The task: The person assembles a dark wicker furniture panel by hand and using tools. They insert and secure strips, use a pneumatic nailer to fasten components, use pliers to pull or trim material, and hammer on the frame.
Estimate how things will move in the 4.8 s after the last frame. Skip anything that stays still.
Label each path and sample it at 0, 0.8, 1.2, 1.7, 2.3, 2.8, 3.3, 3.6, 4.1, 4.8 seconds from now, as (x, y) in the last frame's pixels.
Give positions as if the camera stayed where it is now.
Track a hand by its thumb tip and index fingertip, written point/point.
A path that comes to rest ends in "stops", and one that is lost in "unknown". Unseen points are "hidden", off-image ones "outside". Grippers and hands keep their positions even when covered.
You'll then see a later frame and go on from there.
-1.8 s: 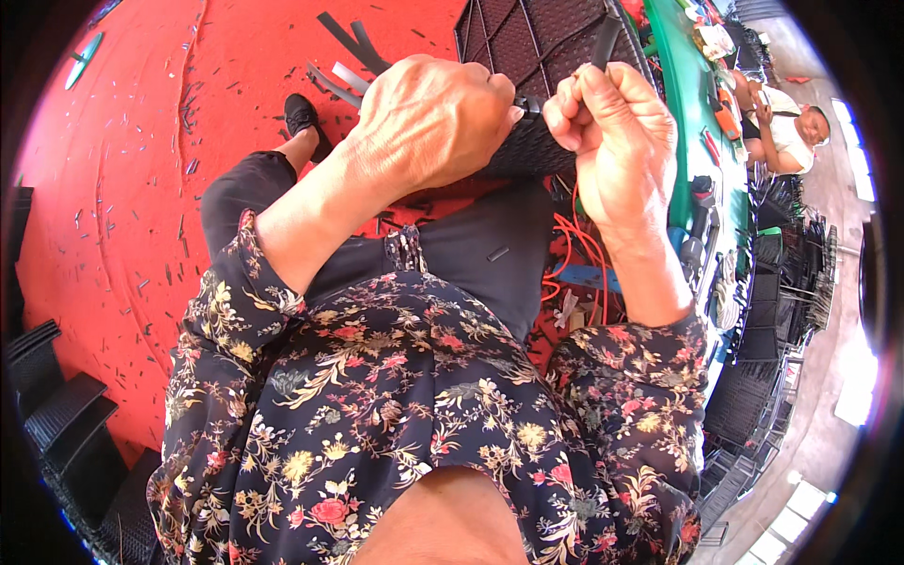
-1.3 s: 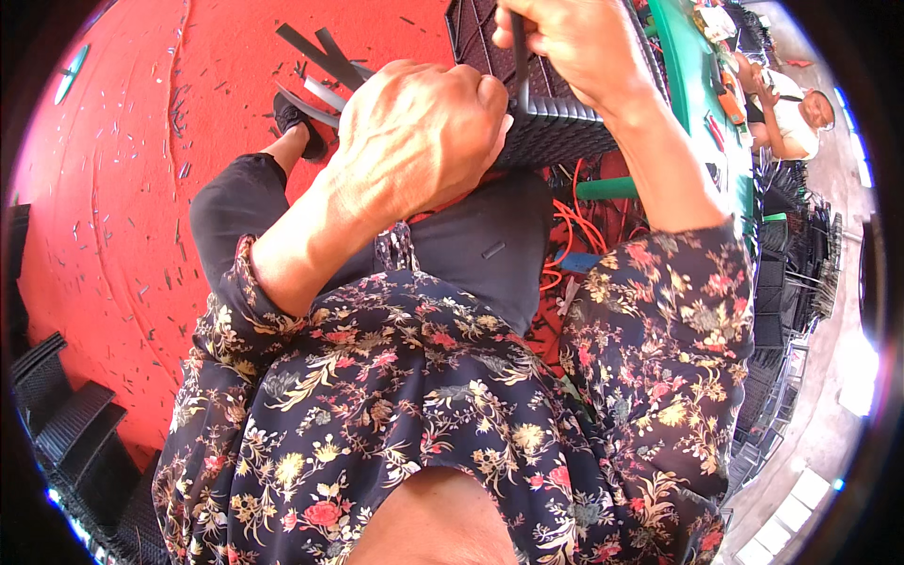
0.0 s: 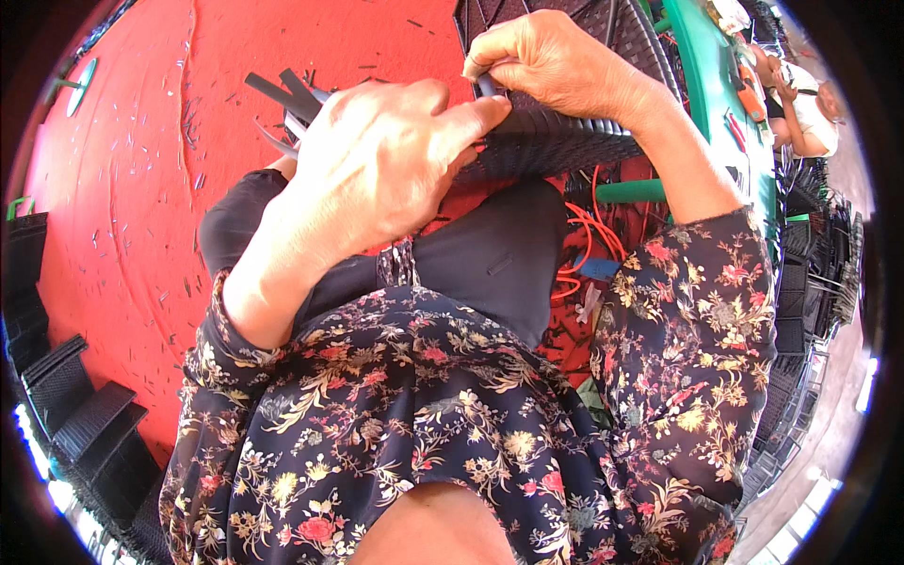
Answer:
dark wicker furniture panel: (551, 113) (549, 132) (548, 129) (547, 103) (534, 78) (520, 107) (542, 117) (552, 117) (555, 124) (536, 123)
black wicker strip: (487, 85) (486, 109) (484, 122) (498, 123) (494, 116) (509, 93) (496, 101) (502, 102) (500, 95) hidden
left hand: (456, 146)/(499, 102) (458, 179)/(504, 129) (457, 182)/(503, 129) (453, 145)/(475, 110) (451, 127)/(448, 100) (486, 138)/(458, 117) (485, 150)/(472, 119) (480, 148)/(485, 114) (476, 119)/(479, 98) (400, 105)/(399, 83)
right hand: (502, 73)/(484, 81) (493, 115)/(466, 106) (492, 149)/(471, 146) (504, 146)/(512, 109) (507, 113)/(516, 125) (503, 59)/(508, 73) (461, 85)/(474, 94) (464, 86)/(481, 93) (477, 55)/(492, 55) (713, 223)/(737, 236)

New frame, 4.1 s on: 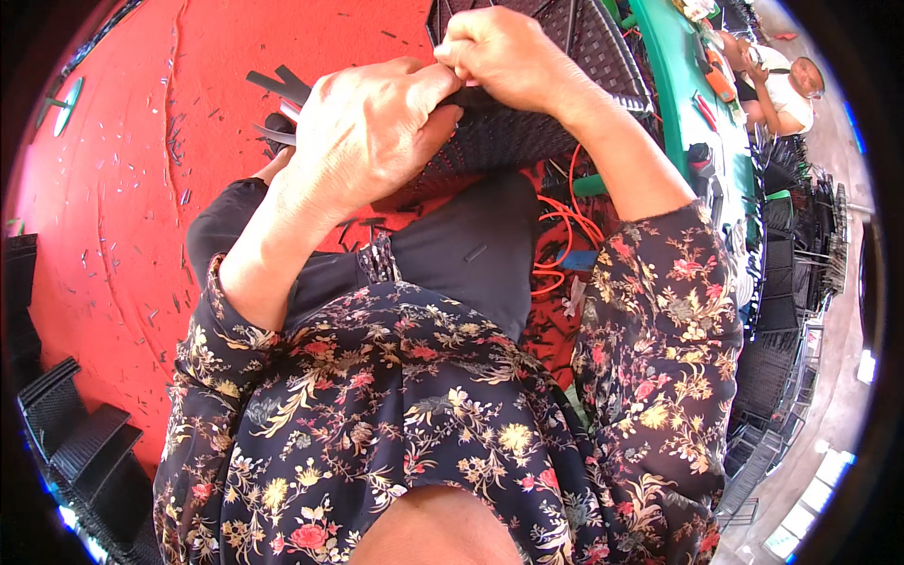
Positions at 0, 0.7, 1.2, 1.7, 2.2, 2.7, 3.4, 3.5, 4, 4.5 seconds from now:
dark wicker furniture panel: (523, 110) (505, 114) (485, 77) (477, 96) (466, 73) (485, 76) (487, 95) (490, 102) (523, 105) (508, 99)
gray pneumatic nailer: (705, 191) (693, 204) (703, 207) (709, 207) (601, 173) (626, 186) (609, 192) (633, 193) (698, 234) (701, 218)
black wicker strip: (466, 88) hidden hidden hidden hidden hidden hidden (465, 95) (412, 63) (359, 57)
left hand: (444, 111)/(445, 90) (367, 102)/(365, 81) (400, 113)/(395, 90) (426, 113)/(417, 93) (445, 116)/(443, 91) (465, 126)/(466, 104) (455, 126)/(443, 62) (455, 121)/(437, 78) (415, 110)/(407, 59) (355, 90)/(350, 11)
right hand: (442, 51)/(457, 51) (692, 205)/(717, 217) (690, 212)/(700, 217) (702, 258)/(701, 235) (595, 317)/(593, 273) (622, 325)/(611, 285) (611, 274)/(603, 246) (635, 266)/(619, 231) (679, 224)/(718, 213) (720, 301)/(740, 302)

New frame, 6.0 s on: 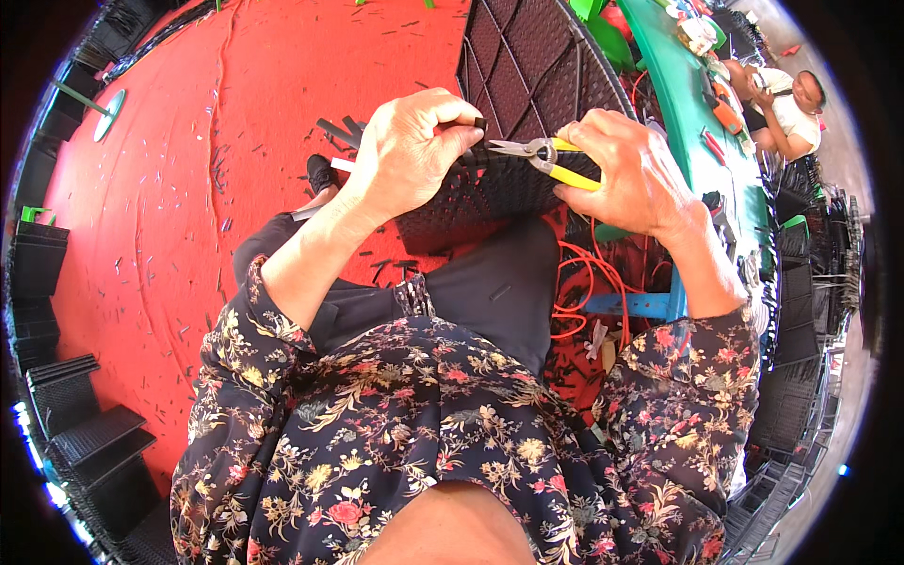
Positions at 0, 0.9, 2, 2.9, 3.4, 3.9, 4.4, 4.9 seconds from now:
dark wicker furniture panel: (516, 120) (528, 147) (525, 149) (519, 143) (542, 159) (538, 161) (532, 158) (533, 154)
yellow-handled cutting pliers: (548, 155) (689, 393) stops
black wicker strip: hidden (446, 173) (531, 102) (490, 110) (469, 117) (485, 132) (481, 138) (472, 141)
left hand: (467, 133)/(470, 130) (451, 190)/(478, 150) (474, 174)/(462, 155) (491, 177)/(461, 167) (479, 184)/(504, 156) (462, 187)/(492, 152) (463, 190)/(494, 151) (456, 202)/(490, 161)
right hand: (569, 181)/(575, 145) (706, 335)/(727, 334) (509, 120)/(507, 133) (465, 65)/(492, 78) (459, 116)/(469, 106) (496, 124)/(481, 122) (491, 131)/(469, 128) (469, 136)/(457, 135)

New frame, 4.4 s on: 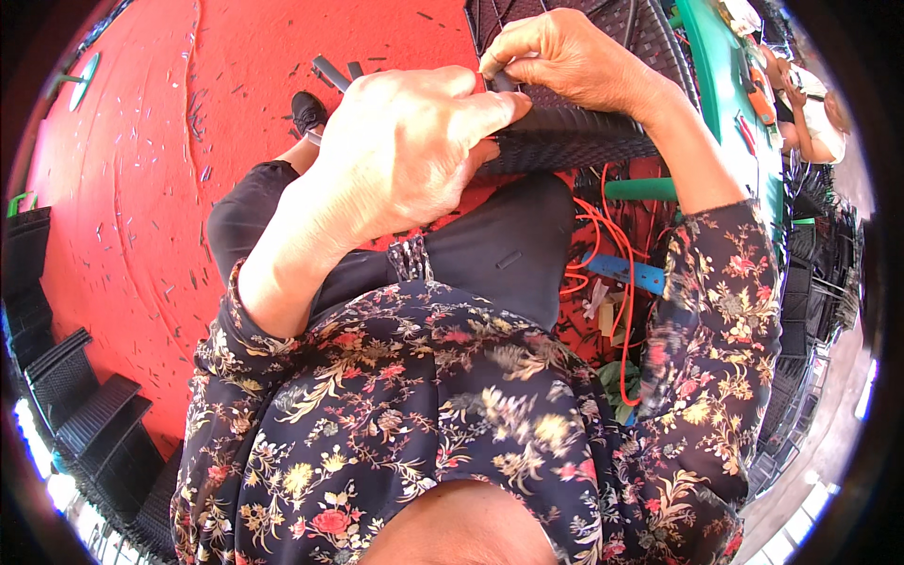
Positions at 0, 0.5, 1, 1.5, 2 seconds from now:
dark wicker furniture panel: (565, 116) (567, 111) (570, 121) (564, 80) (571, 68)
black wicker strip: (500, 82) (490, 85) (483, 109) (532, 112) (542, 105)
left hand: (474, 145)/(519, 101) (465, 157)/(512, 113) (472, 163)/(511, 119) (484, 142)/(510, 106) (495, 112)/(513, 76)
right hand: (514, 75)/(487, 69) (486, 78)/(472, 76) (498, 125)/(471, 127) (532, 125)/(540, 88) (559, 125)/(574, 125)

